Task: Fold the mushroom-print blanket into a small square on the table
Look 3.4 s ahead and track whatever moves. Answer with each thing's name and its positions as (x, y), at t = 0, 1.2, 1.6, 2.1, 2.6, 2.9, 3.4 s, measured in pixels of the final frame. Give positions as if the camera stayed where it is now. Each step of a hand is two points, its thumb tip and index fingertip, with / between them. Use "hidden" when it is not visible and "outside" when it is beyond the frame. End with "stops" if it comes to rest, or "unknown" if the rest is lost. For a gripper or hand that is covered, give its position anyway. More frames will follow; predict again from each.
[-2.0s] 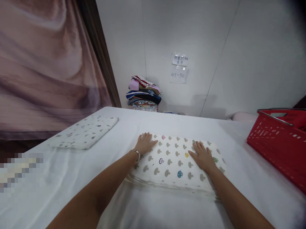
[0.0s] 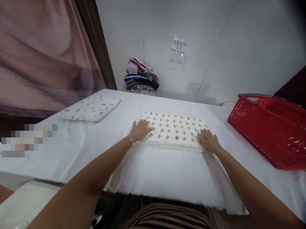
left hand: (152, 129)/(150, 124) (159, 140)/(159, 143) (159, 144)/(159, 145) (158, 146)/(158, 145) (164, 148)/(166, 139) (166, 151)/(169, 140) (166, 151)/(169, 140)
right hand: (198, 137)/(199, 131) (171, 142)/(169, 145) (169, 146)/(167, 145) (169, 146)/(167, 145) (169, 146)/(166, 145) (176, 148)/(171, 146) (225, 151)/(220, 151)

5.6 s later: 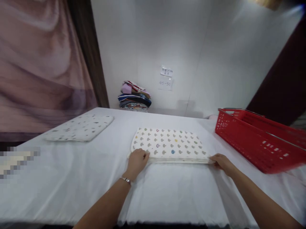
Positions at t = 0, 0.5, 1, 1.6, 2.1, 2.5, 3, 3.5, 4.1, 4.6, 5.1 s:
white mushroom-print blanket: (169, 144) (172, 148) (172, 147) (170, 147) (168, 146) (166, 145) (165, 146) (165, 146) stops
left hand: (149, 153)/(146, 159) (138, 152)/(137, 157) (145, 153)/(143, 146) (164, 137)/(161, 131) (178, 135)/(174, 130) (183, 137)/(179, 132) (211, 169)/(210, 156) (208, 162)/(209, 162) (210, 163)/(210, 164) stops

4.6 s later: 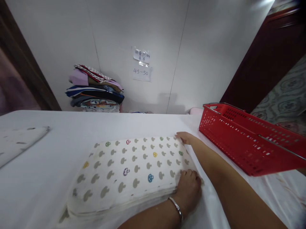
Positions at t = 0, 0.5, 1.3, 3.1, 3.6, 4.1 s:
white mushroom-print blanket: (137, 169) (138, 170) (138, 170) (116, 183) (116, 179) (114, 180)
left hand: (200, 186)/(198, 183) (200, 185)/(197, 184) (200, 184)/(201, 179) (115, 180)/(108, 164) (79, 202)/(76, 184) (68, 215)/(71, 197)
right hand: (175, 136)/(175, 134) (178, 136)/(179, 132) (159, 147)/(160, 137) (132, 133)/(132, 125) (98, 153)/(103, 141) (91, 152)/(99, 141)

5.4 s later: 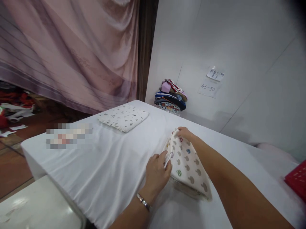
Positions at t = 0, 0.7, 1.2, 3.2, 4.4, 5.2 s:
left hand: (167, 161)/(167, 152) (161, 163)/(159, 157) (164, 158)/(162, 151) (161, 161)/(159, 154) (161, 166)/(163, 157) (158, 164)/(157, 155)
right hand: (179, 135)/(176, 134) (181, 144)/(179, 135) (195, 228)/(186, 209) (196, 207)/(187, 195) unknown

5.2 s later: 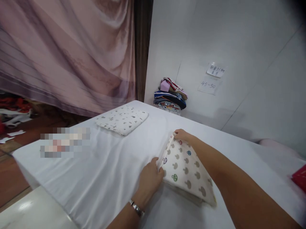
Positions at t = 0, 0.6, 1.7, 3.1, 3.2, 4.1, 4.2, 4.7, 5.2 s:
white mushroom-print blanket: (186, 167) (187, 167) (188, 163) (207, 193) (206, 193) (210, 187) (209, 186) (210, 186) (213, 189)
left hand: (160, 169)/(159, 159) (161, 170)/(162, 160) (164, 163)/(160, 158) (195, 191)/(192, 187) (198, 179)/(193, 179) (190, 218)/(205, 213) (192, 217)/(205, 213) outside/(205, 211) (203, 228)/(205, 215)

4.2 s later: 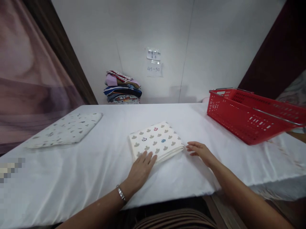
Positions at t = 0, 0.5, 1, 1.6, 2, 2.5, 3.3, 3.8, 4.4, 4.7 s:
left hand: (147, 164)/(156, 157) (152, 167)/(155, 156) (151, 163)/(153, 157) (150, 163)/(150, 160) (164, 154)/(165, 152) (176, 146)/(174, 147) (177, 145)/(177, 145) (175, 148)/(176, 149) stops
right hand: (189, 146)/(187, 144) (177, 142)/(180, 144) (181, 141)/(181, 138) (182, 146)/(180, 143) (184, 145)/(180, 144) (184, 146)/(179, 143) (184, 144)/(181, 145) (185, 148)/(182, 147) (184, 146)/(181, 145) (183, 145)/(181, 144)

